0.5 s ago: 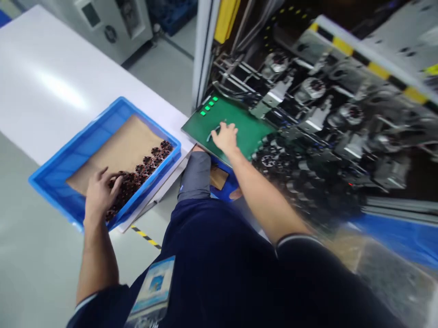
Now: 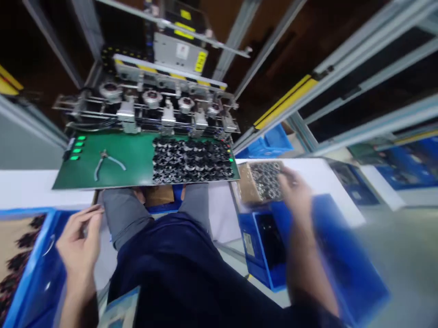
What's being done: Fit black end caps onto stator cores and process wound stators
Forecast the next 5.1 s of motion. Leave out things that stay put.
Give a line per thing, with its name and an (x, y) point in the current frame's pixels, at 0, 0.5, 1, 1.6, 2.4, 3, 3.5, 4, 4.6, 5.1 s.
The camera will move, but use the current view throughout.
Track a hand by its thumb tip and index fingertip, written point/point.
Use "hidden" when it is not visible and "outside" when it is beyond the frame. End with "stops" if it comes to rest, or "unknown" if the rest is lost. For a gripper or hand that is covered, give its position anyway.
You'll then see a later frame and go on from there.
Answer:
black long-pronged end caps: hidden hidden hidden hidden (339, 223) (290, 199) (281, 198) (277, 199) (263, 195) (265, 195)
right hand: (271, 173)/(273, 169) (292, 219)/(297, 219) (293, 221)/(296, 219) (297, 214)/(298, 212) (325, 210)/(324, 219) (273, 204)/(290, 189) (270, 206)/(285, 190) (268, 203)/(279, 189) (255, 206)/(269, 195) (254, 207)/(266, 194)

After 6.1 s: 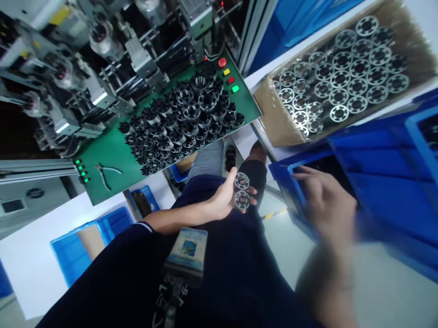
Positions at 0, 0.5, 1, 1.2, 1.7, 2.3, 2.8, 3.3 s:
pair of steel stator cores: (242, 191) (234, 189) (237, 188) (235, 186) (260, 208) (260, 204) (251, 197) (244, 192)
black short end caps: hidden hidden hidden hidden (327, 216) (275, 207) (276, 216) (288, 222)
left hand: (233, 165)/(249, 180) (237, 162)/(242, 176) (245, 167)/(246, 176) (244, 168)/(245, 174) (265, 186)/(277, 186) (257, 207)/(288, 183) unknown
right hand: (302, 178)/(287, 177) (301, 189)/(298, 185) (307, 191)/(304, 193) (305, 184)/(314, 188) (319, 211)/(327, 211) (266, 217)/(283, 202) (268, 227)/(285, 216) (268, 213)/(280, 205)

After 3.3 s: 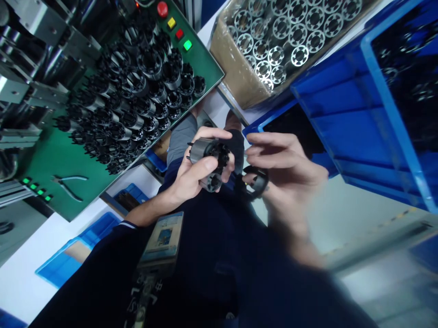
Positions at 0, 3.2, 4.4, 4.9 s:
pair of steel stator cores: (208, 163) (116, 157) (104, 167) (109, 161)
left hand: (211, 162)/(224, 137) (136, 154)/(116, 144) (117, 161)/(100, 157) (121, 157)/(120, 156)

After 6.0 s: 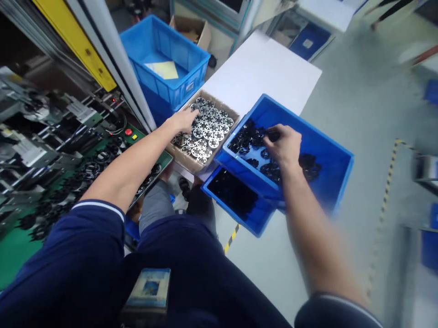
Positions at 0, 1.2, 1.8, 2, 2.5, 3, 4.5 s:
pair of steel stator cores: hidden (156, 234) (146, 239) (134, 238) (131, 227) (134, 226) hidden
black long-pronged end caps: (273, 135) (179, 233) (170, 239) (180, 223) (155, 235) (150, 235) hidden
left hand: (187, 131)/(197, 115) (138, 208)/(175, 198) (147, 242)/(167, 213) (131, 224)/(151, 215) (105, 204)/(138, 204) (108, 200)/(143, 204) unknown
right hand: (265, 137)/(265, 131) (171, 219)/(157, 227) (161, 228)/(151, 230) (166, 228)/(170, 211) (152, 245)/(147, 225) (152, 247)/(142, 233) (242, 196)/(245, 191)

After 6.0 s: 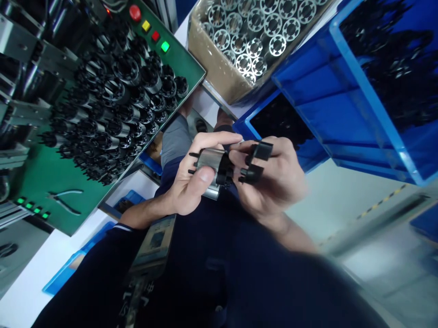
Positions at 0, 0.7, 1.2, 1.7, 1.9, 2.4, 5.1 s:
pair of steel stator cores: hidden (192, 157) (200, 151) (195, 150) (195, 152) (199, 154) hidden
black short end caps: (251, 162) (265, 153) (233, 163) (214, 164) (211, 167) (211, 169) hidden
right hand: (233, 164)/(230, 163) (243, 170)/(238, 153) (222, 187)/(241, 173) (209, 183)/(222, 156) (210, 185)/(212, 161) (213, 187)/(214, 160) unknown

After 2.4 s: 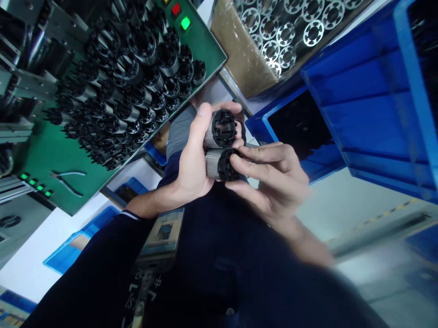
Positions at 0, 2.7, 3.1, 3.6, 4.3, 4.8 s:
pair of steel stator cores: hidden hidden hidden hidden (230, 142) (212, 147)
black long-pronged end caps: hidden hidden outside outside (287, 134) (262, 156)
left hand: (205, 84)/(235, 112) outside (282, 13)/outside (307, 16)/outside (224, 85)/(270, 89) (205, 106)/(254, 109)

